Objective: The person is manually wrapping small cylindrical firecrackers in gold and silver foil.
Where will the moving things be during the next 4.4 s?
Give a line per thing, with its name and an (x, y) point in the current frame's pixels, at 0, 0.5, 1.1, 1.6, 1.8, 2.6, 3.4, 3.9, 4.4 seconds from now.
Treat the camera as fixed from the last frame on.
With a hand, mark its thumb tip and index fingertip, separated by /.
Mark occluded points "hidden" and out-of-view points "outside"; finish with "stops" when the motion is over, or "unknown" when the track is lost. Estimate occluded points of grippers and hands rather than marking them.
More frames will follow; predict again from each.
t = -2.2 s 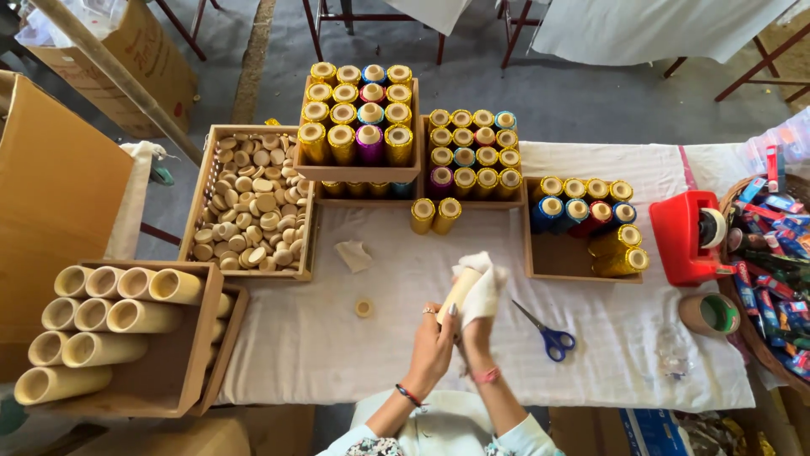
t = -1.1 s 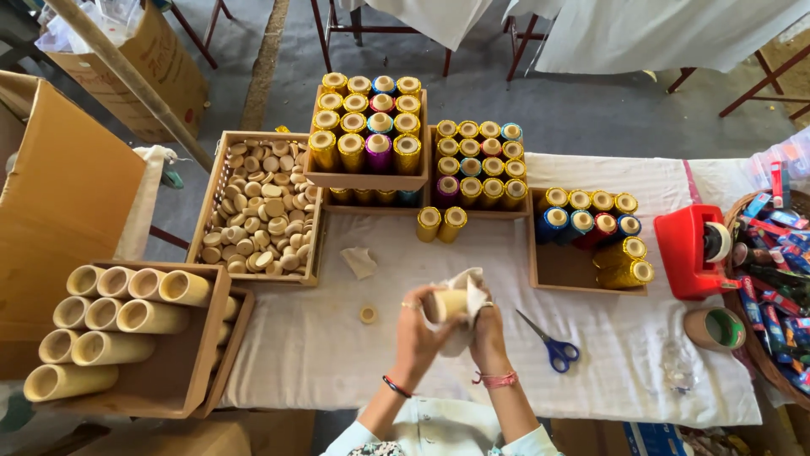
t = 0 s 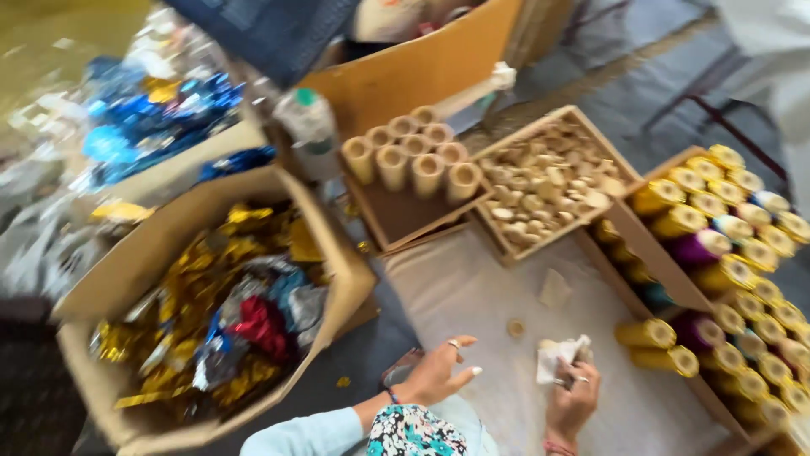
off-white wiping cloth: (561, 358) (548, 344) (496, 290) stops
gold and silver foil sheet: hidden hidden hidden (383, 316) (515, 363) (585, 442) (586, 427) (591, 430) (562, 394)
left hand: (477, 374)/(471, 340) (387, 356)/(388, 337) (89, 346)/(80, 352) (344, 306)/(331, 297) (501, 340)/(497, 328) (552, 404)/(559, 403) (534, 376)/(544, 378) (554, 376)/(552, 376) (572, 429)/(592, 425)
right hand: (560, 361)/(568, 366) (537, 351)/(559, 350) (488, 366)/(495, 347) (498, 368)/(521, 341) (503, 385)/(526, 366) outside outside outside (615, 431)/(621, 434)

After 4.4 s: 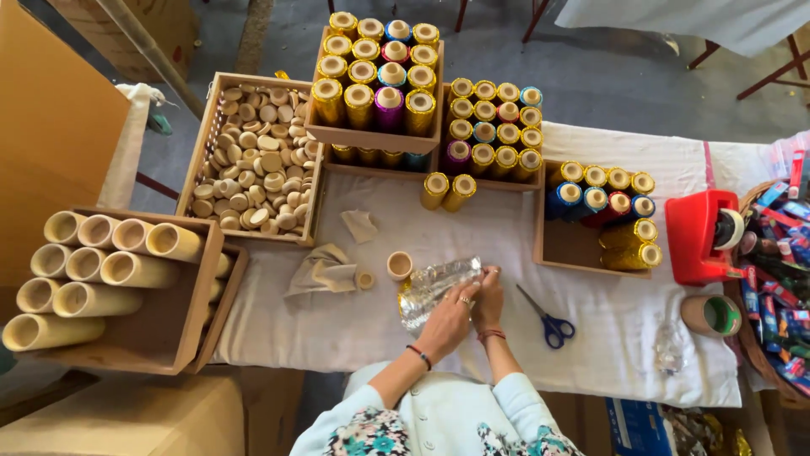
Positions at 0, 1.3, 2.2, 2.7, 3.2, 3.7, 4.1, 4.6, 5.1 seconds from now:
gold and silver foil sheet: (434, 290) (437, 311) (435, 319) (434, 317) stops
left hand: (457, 307)/(464, 289) (387, 306)/(391, 310) (392, 312)/(375, 310) (395, 313)/(393, 310) (381, 306)/(370, 297) (413, 337)/(394, 308) (448, 334)/(445, 299) (447, 334)/(446, 299) (439, 341)/(437, 303)
right hand: (481, 273)/(486, 270) (485, 298)/(491, 293) (482, 304)/(487, 299) (480, 309)/(485, 302) (481, 303)/(485, 300) (480, 304)/(484, 300) (484, 302)/(489, 299) (520, 302)/(519, 303) (424, 325)/(436, 287)

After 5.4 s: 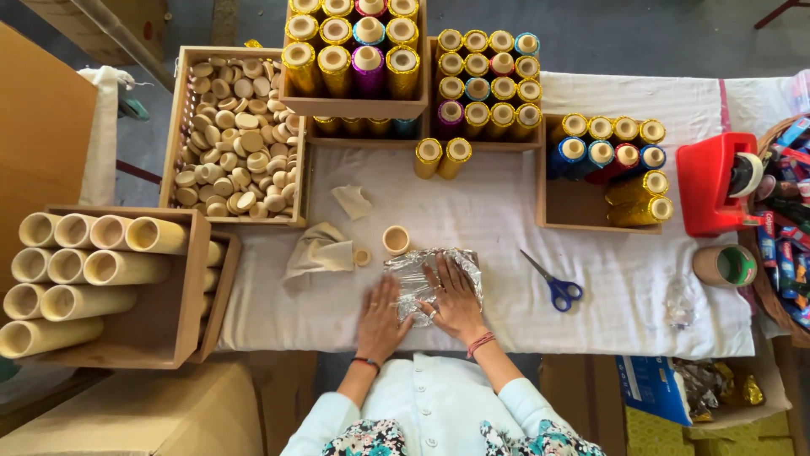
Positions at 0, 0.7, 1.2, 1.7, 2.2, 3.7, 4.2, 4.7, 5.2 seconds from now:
gold and silver foil sheet: (430, 284) (428, 298) (449, 320) (483, 357) (471, 353) (384, 354) (315, 396) outside outside
left hand: (413, 315)/(395, 278) (406, 290)/(399, 282) (443, 307)/(440, 293) (457, 336)/(456, 319) (425, 306)/(422, 297) (339, 322)/(345, 318) (306, 405)/(259, 397) outside outside
right hand: (418, 303)/(426, 262) (435, 285)/(451, 248) (458, 300)/(460, 298) (461, 322)/(472, 317) (458, 330)/(457, 321) (394, 318)/(393, 308) (306, 364)/(295, 358) outside (251, 430)/(249, 440)

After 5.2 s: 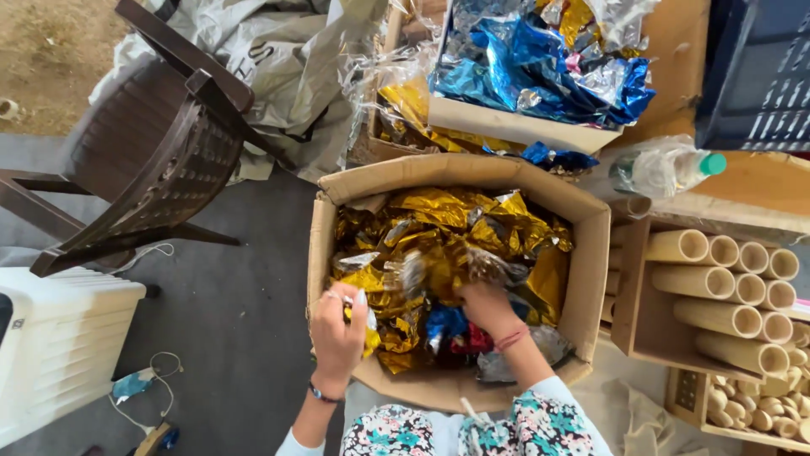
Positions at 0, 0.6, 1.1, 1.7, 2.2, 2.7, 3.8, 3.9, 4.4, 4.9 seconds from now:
gold and silver foil sheet: hidden hidden (460, 247) (513, 300) (547, 352) outside outside outside outside outside
left hand: (363, 294)/(360, 299) (469, 329)/(467, 315) (454, 315)/(455, 291) (485, 310)/(484, 282) (536, 316)/(535, 320) outside outside outside outside outside
right hand: (468, 298)/(457, 291) (445, 281)/(442, 269) (499, 242)/(501, 233) (558, 318)/(536, 293) (556, 381)/(576, 361) outside outside outside outside outside

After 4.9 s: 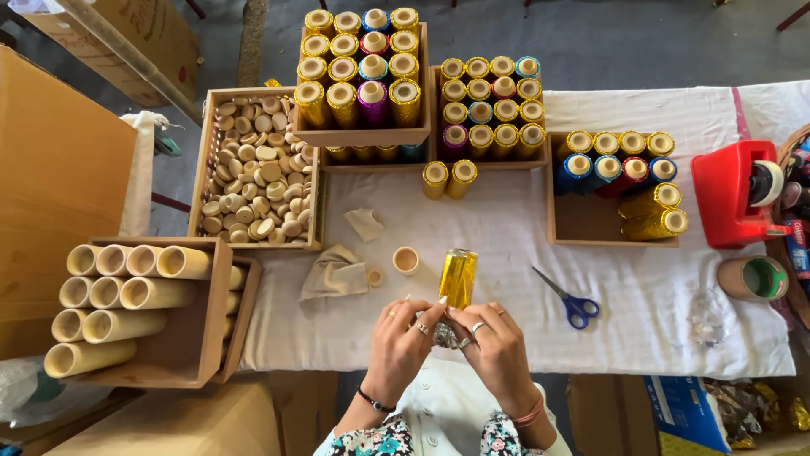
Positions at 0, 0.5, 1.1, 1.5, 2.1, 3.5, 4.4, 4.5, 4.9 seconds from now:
beige cardboard tube: (405, 261) (405, 261) (405, 261) (405, 261) (405, 261) (405, 261) (446, 281) (450, 299) (447, 303)
gold and silver foil sheet: (454, 294) (440, 297) (439, 296) (455, 303) (448, 300) (459, 281) (443, 297) (437, 281) (435, 275)
left hand: (432, 322)/(440, 303) (419, 312)/(425, 299) (389, 295)/(393, 290) (416, 302)/(420, 292) (389, 294)/(391, 290) (492, 319)/(468, 268) (437, 332)/(450, 280) (421, 331)/(449, 274) (416, 311)/(422, 261)
right hand: (453, 324)/(454, 310) (461, 337)/(446, 320) (484, 308)/(491, 297) (461, 299)/(515, 259) (502, 281)/(497, 275) (500, 326)/(504, 312) (456, 295)/(463, 267) (460, 312)/(467, 286) (462, 318)/(457, 296)

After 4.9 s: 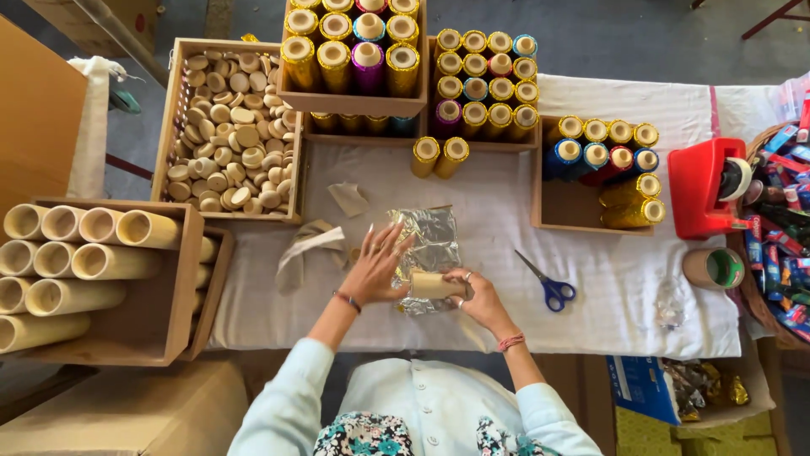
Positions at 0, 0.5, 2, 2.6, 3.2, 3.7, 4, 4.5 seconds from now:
beige cardboard tube: (437, 285) (436, 285) (421, 277) (425, 283) (424, 285) (432, 286) stops
left hand: (404, 292)/(414, 241) (416, 310)/(419, 304) (365, 274)/(360, 264) (393, 291)/(388, 289) (382, 312)/(374, 296) (421, 305)/(422, 282) (423, 307)/(425, 284) (421, 300)/(422, 281)
right hand: (451, 300)/(447, 278) (449, 299)/(444, 277) (434, 289)/(428, 271) (438, 295)/(432, 277) (438, 302)/(429, 280) (446, 302)/(445, 270) (461, 300)/(459, 291) (440, 309)/(433, 296)

